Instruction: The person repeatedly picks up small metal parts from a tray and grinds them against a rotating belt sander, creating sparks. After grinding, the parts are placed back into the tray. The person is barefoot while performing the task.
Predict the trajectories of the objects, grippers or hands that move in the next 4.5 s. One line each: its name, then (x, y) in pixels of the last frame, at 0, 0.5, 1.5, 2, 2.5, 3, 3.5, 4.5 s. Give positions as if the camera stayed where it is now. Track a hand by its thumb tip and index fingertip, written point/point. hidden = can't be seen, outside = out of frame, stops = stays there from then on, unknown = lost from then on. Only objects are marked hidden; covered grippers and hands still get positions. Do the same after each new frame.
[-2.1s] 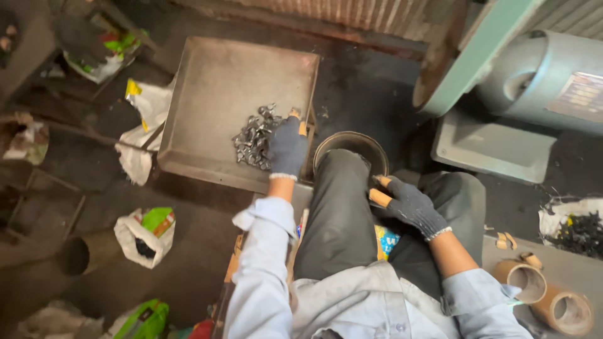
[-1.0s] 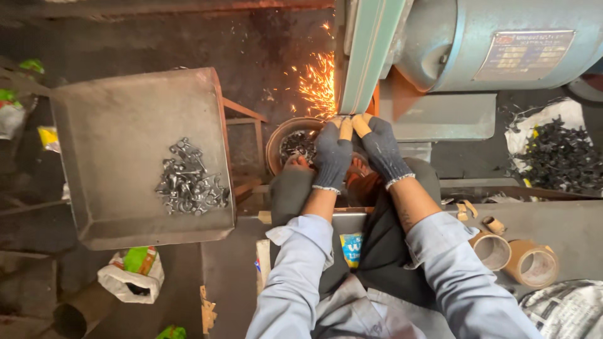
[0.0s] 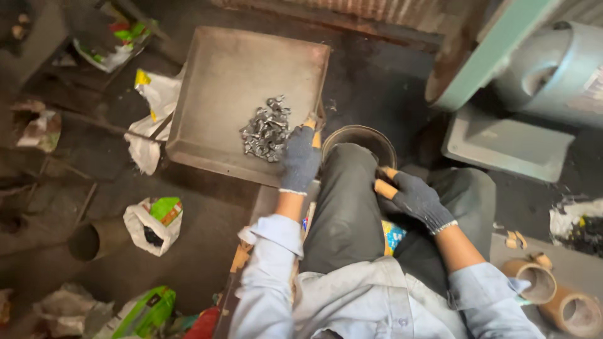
small shiny metal part: (313, 117) (425, 143) hidden hidden hidden hidden hidden hidden
small shiny metal part: hidden hidden hidden (305, 113) (421, 151) (424, 126) hidden hidden
left hand: (318, 136)/(314, 127) (422, 150)/(421, 152) (372, 128)/(368, 120) (316, 133)/(310, 126) (420, 157)/(417, 157) (422, 131)/(418, 130) (398, 129)/(394, 122) (424, 151)/(423, 154)
right hand: (380, 183)/(384, 167) (435, 151)/(422, 150) (439, 148)/(444, 141) (383, 188)/(389, 171) (432, 158)/(421, 159) (434, 127)/(423, 136) (441, 140)/(445, 134) (437, 154)/(427, 148)

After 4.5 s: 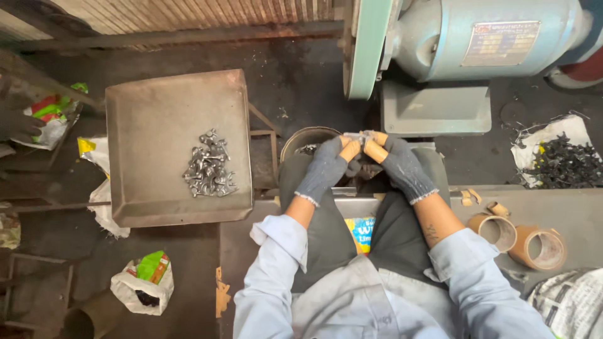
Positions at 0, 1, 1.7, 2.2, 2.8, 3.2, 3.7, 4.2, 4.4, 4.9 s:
small shiny metal part: (357, 137) (357, 119) hidden hidden hidden hidden hidden hidden hidden hidden
small shiny metal part: hidden hidden (206, 133) (355, 161) (348, 110) (361, 116) hidden hidden hidden hidden
small shiny metal part: hidden hidden hidden hidden hidden hidden hidden (227, 125) (323, 142) (352, 135)
left hand: (357, 143)/(358, 145) (342, 125)/(333, 114) (224, 147)/(223, 141) (355, 171)/(352, 159) (351, 116)/(352, 116) (363, 122)/(361, 123) (262, 134)/(257, 131) (241, 133)/(240, 129) (316, 148)/(315, 144) (350, 140)/(349, 141)
right hand: (368, 143)/(361, 138) (373, 121)/(378, 111) (332, 192)/(337, 171) (361, 150)/(354, 148) (358, 109)/(350, 118) (371, 115)/(365, 126) (363, 151)/(367, 136) (332, 184)/(332, 168) (341, 154)/(334, 148) (368, 140)/(356, 141)

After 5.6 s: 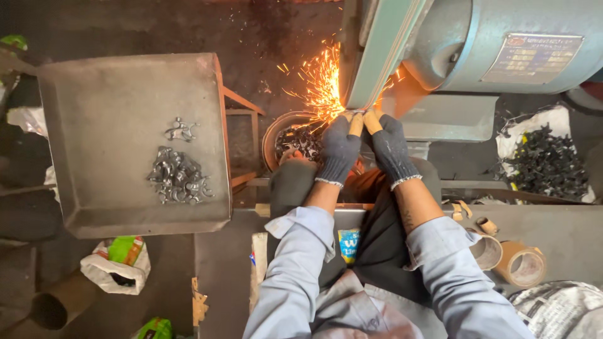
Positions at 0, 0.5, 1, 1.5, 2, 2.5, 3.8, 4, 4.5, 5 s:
small shiny metal part: hidden hidden (200, 114) (352, 173) (337, 107) (360, 108) hidden hidden hidden hidden
small shiny metal part: hidden hidden hidden (182, 122) (182, 122) (182, 122) (348, 121) (340, 106) (362, 110) hidden
left hand: (359, 117)/(356, 117) (231, 122)/(230, 120) (216, 127)/(210, 118) (357, 184)/(346, 170) (339, 114)/(339, 111) (364, 113)/(362, 113) (347, 130)/(352, 131) (339, 113)/(338, 109) (367, 114)/(370, 107) (176, 149)/(173, 147)
right hand: (369, 112)/(360, 123) (363, 156)/(365, 142) (315, 194)/(313, 172) (359, 158)/(350, 168) (348, 107)/(341, 118) (371, 112)/(363, 114) (359, 127)/(350, 133) (349, 107)/(340, 115) (372, 116)/(368, 113) (327, 190)/(328, 168)

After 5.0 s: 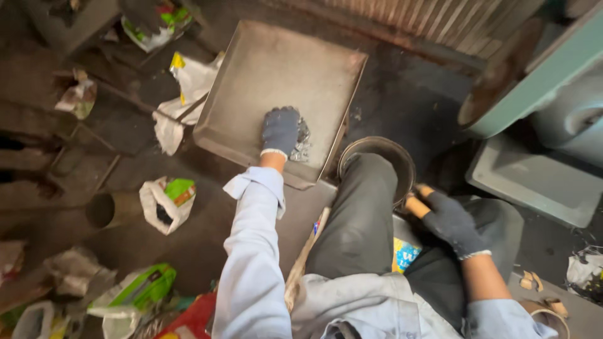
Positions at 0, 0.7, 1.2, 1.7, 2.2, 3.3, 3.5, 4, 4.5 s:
small shiny metal part: hidden (438, 185) (446, 146) (467, 151) hidden hidden hidden hidden hidden
small shiny metal part: hidden hidden hidden hidden (321, 111) (451, 141) (448, 146) (453, 157) hidden
left hand: (298, 118)/(295, 116) (436, 190)/(430, 186) (445, 149)/(441, 148) (456, 155)/(453, 147) (319, 120)/(320, 118) (449, 148)/(448, 148) (446, 153)/(443, 152) (439, 148)/(433, 140) (337, 115)/(337, 110)
right hand: (412, 201)/(417, 186) (451, 187)/(435, 186) (458, 148)/(445, 154) (476, 159)/(479, 155) (401, 205)/(410, 189) (463, 144)/(449, 153) (460, 150)/(446, 159) (470, 165)/(469, 163) (398, 198)/(403, 183)

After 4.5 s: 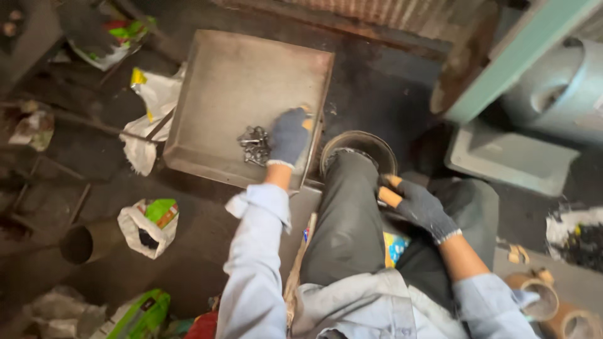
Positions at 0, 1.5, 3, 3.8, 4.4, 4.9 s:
small shiny metal part: (306, 109) (444, 135) hidden hidden hidden hidden
small shiny metal part: hidden hidden (260, 116) (427, 157) (430, 139) hidden
left hand: (311, 117)/(310, 112) (441, 142)/(434, 139) (262, 123)/(260, 116) (424, 163)/(416, 168) (429, 145)/(426, 145) (355, 127)/(350, 122)
right hand: (383, 193)/(386, 177) (451, 145)/(453, 140) (380, 206)/(385, 190) (438, 166)/(423, 163) (442, 141)/(430, 149) (435, 161)/(438, 153)

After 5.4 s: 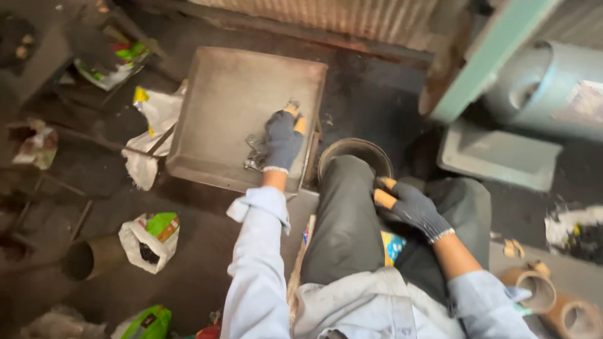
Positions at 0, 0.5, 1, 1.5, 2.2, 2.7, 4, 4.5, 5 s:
small shiny metal part: (293, 105) (414, 186) (420, 142) (409, 141) (418, 147) hidden hidden hidden hidden
small shiny metal part: hidden hidden hidden hidden hidden (272, 118) (413, 139) (433, 138) hidden
left hand: (304, 119)/(296, 115) (410, 200)/(408, 174) (418, 152)/(422, 153) (400, 155)/(402, 148) (401, 143)/(394, 132) (278, 128)/(275, 124) (410, 144)/(406, 142) (429, 145)/(423, 141) (262, 137)/(252, 133)
right hand: (377, 195)/(379, 179) (425, 175)/(413, 171) (431, 147)/(419, 148) (419, 142)/(411, 152) (431, 154)/(437, 148) (376, 197)/(379, 181) (423, 140)/(414, 151) (443, 150)/(442, 148) (383, 194)/(389, 178)

